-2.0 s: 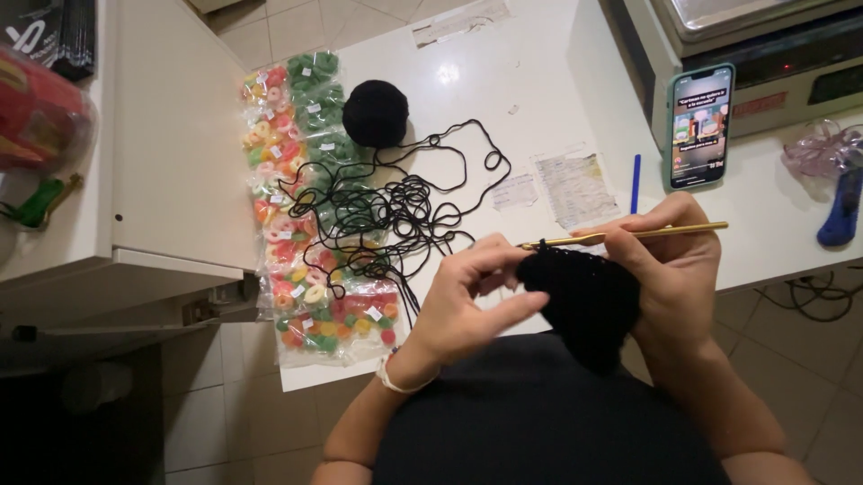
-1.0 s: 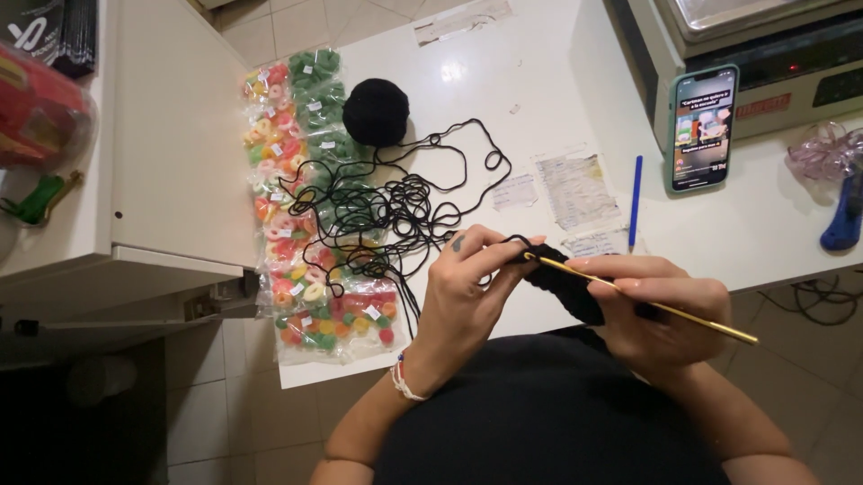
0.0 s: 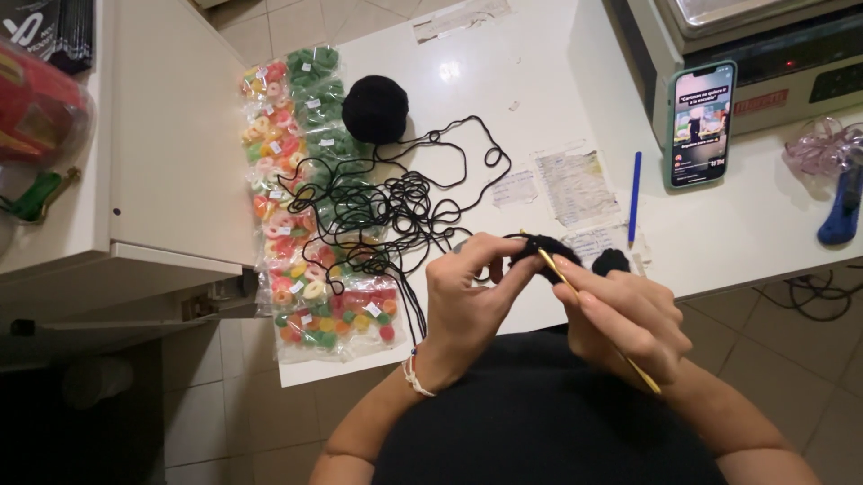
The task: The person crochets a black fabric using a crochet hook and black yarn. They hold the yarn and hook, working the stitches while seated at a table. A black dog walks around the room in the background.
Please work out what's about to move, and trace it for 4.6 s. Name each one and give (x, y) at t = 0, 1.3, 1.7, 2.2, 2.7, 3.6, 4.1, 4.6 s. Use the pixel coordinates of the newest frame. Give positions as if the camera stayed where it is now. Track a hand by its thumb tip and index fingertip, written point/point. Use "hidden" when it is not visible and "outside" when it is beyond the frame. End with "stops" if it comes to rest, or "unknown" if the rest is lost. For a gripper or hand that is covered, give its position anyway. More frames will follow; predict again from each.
gold crochet hook: (599, 321) (619, 246) (620, 319) (651, 246) (626, 234) (659, 253) (649, 274) (598, 340)
black crocheted fabric: (566, 263) (593, 305) (577, 268) (597, 315) (598, 327) (587, 320) (595, 306) (603, 284)
left hand: (540, 258)/(529, 251) (551, 276)/(549, 261) (541, 255)/(533, 246) (552, 305)/(549, 293) (535, 327)/(534, 319) (521, 309)/(524, 307) (561, 288)/(561, 258) (565, 272)/(544, 289)
right hand: (554, 289)/(566, 297) (610, 245)/(636, 246) (574, 297)/(598, 302) (628, 251)/(654, 241) (630, 228)/(631, 229) (648, 260)/(660, 248) (625, 267)/(649, 264) (572, 321)/(587, 319)

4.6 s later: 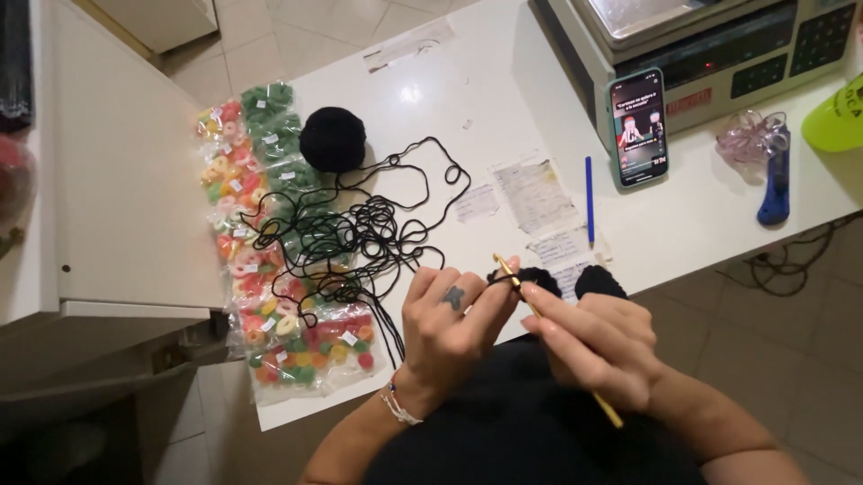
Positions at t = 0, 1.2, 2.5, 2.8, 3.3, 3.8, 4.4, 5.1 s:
gold crochet hook: (557, 339) (579, 255) (614, 201) (579, 227) (614, 241) (619, 222) (626, 304) (602, 262)
black crocheted fabric: (556, 284) (502, 289) (544, 262) (529, 249) (518, 275) (508, 290) (509, 288) (526, 292)
left hand: (519, 277)/(502, 296) (520, 279)/(514, 275) (494, 321)/(482, 324) (537, 278)/(532, 229) (542, 253)/(541, 239) (539, 268)/(534, 252) (530, 262)/(533, 244) (547, 273)/(545, 255)
right hand: (531, 324)/(544, 320) (562, 262)/(570, 248) (592, 198)/(609, 198) (547, 230)/(568, 224) (595, 243)/(609, 237) (606, 228)/(625, 215) (577, 300)/(569, 290) (578, 260)/(592, 252)

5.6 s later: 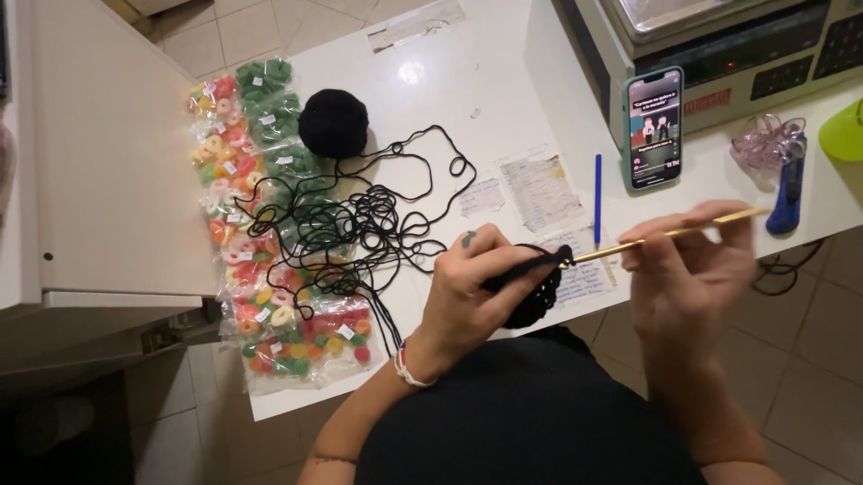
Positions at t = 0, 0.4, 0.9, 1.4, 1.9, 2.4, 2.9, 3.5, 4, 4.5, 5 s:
gold crochet hook: (661, 237) (629, 290) (633, 252) (608, 235) (630, 251) (615, 256) (654, 320) (619, 289) (634, 270) (589, 318) (647, 256)
black crocheted fabric: (531, 291) (522, 276) (541, 307) (504, 319) (496, 334) (532, 317) (533, 310) (539, 308) (546, 304) (539, 295) (558, 333)
left hand: (545, 269)/(547, 252) (540, 252)/(526, 247) (556, 298)/(562, 280) (523, 313)/(536, 306) (521, 317)/(534, 324) (554, 316)/(560, 306) (552, 293)/(554, 275) (553, 292)/(555, 278) (555, 288)/(558, 273) (553, 282)/(549, 275) (577, 332)/(587, 316)
right hand: (651, 233)/(681, 228) (609, 287)/(608, 271) (621, 256)/(650, 243) (610, 230)/(616, 220) (617, 257)/(641, 245) (613, 250)/(627, 249) (614, 301)/(663, 313) (584, 290)/(626, 290) (621, 269)/(646, 268) (549, 314)/(576, 330) (646, 253)/(661, 234)

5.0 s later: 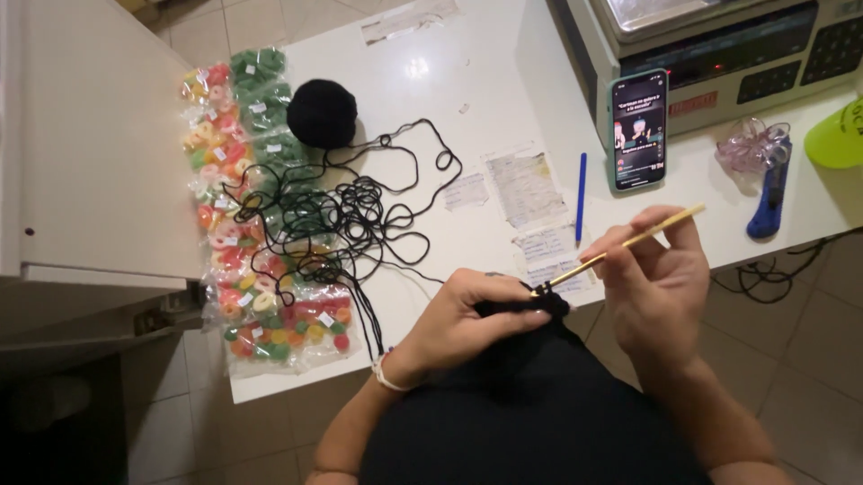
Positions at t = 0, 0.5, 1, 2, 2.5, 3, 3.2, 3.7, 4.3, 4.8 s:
gold crochet hook: (616, 251) (618, 228) (721, 268) (682, 183) (651, 223) (643, 196) (643, 182) (601, 173) (618, 162) (658, 161)
black crocheted fabric: (526, 323) (543, 317) (588, 286) (568, 254) (546, 242) (569, 275) (558, 293) (528, 292) (522, 280) (528, 274)
left hand: (544, 322)/(556, 308) (565, 308)/(572, 299) (609, 263)/(606, 247) (573, 225)/(581, 215) (560, 221)/(548, 194) (577, 253)/(583, 228) (576, 275)/(584, 260) (548, 267)/(562, 255) (546, 248)/(547, 251) (553, 224)/(538, 256)
right hand: (614, 248)/(632, 229) (619, 216)/(627, 207) (674, 266)/(733, 261) (656, 183)/(695, 171) (632, 212)/(628, 216) (637, 200)/(660, 181) (645, 183)/(658, 156) (610, 158)/(612, 137) (621, 154)/(632, 142) (654, 159)/(680, 145)

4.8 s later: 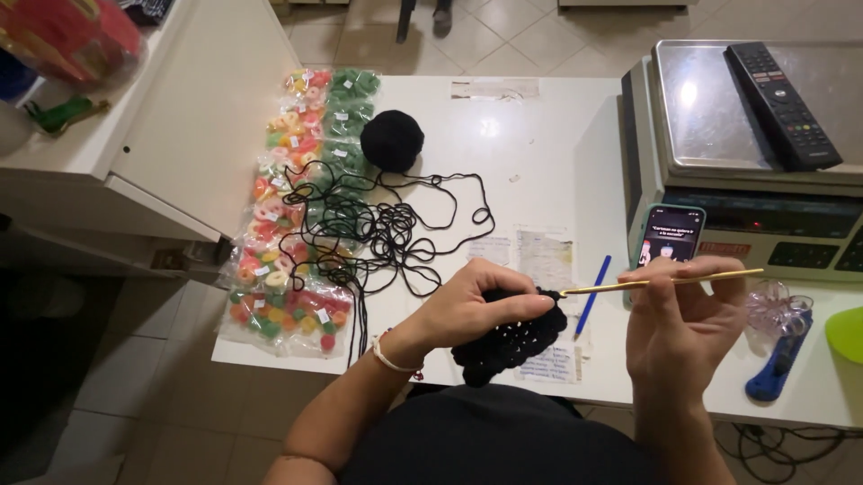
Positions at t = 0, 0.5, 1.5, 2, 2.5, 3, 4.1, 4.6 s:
gold crochet hook: (658, 282) (643, 284) (587, 278) (515, 254) (515, 238) (556, 251) (342, 243) (452, 230)
black crocheted fabric: (511, 339) (510, 342) (516, 323) (492, 287) (495, 280) (510, 300) (311, 352) (368, 340)
left hand: (547, 303)/(526, 327) (546, 305)/(515, 329) (522, 283)/(511, 310) (478, 260)/(473, 282) (477, 255)/(485, 273) (499, 280)/(493, 297) (270, 334)/(288, 315) (324, 312)/(338, 285)
right hand: (655, 279)/(682, 275) (636, 286)/(661, 274) (554, 296)/(556, 255) unknown

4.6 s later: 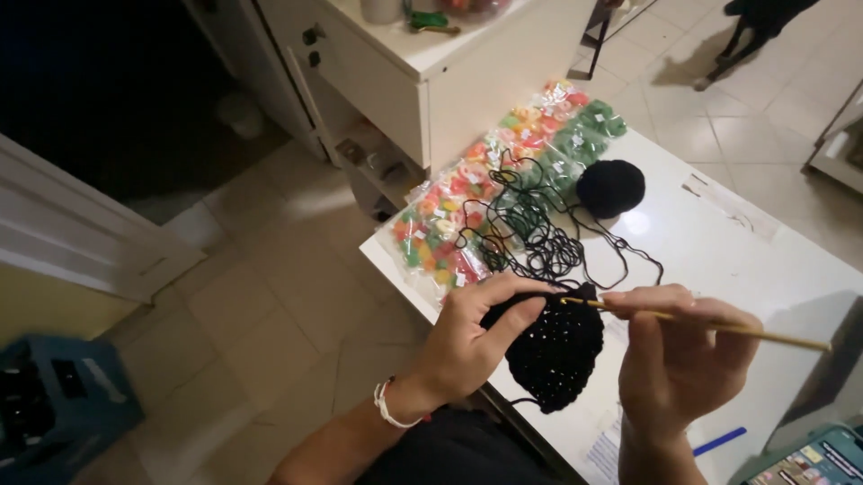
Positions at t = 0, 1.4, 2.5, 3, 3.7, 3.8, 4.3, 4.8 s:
gold crochet hook: (694, 322) (703, 317) (725, 321) (675, 308) (751, 340) (743, 340) (814, 365) outside
black crocheted fabric: (553, 348) (629, 350) (618, 427) (617, 400) (646, 386) (647, 383) (701, 385) (855, 399)
left hand: (539, 301)/(555, 288) (625, 338)/(631, 308) (629, 400)/(637, 395) (638, 375)/(637, 366) (657, 357)/(645, 347) (662, 352)/(651, 342) (662, 346)/(661, 350) outside
right hand: (641, 311)/(685, 316) (689, 317)/(715, 314) (715, 325)/(738, 296) (678, 311)/(669, 293) (729, 332)/(691, 329) (712, 331)/(685, 326) (783, 358)/(776, 348) outside

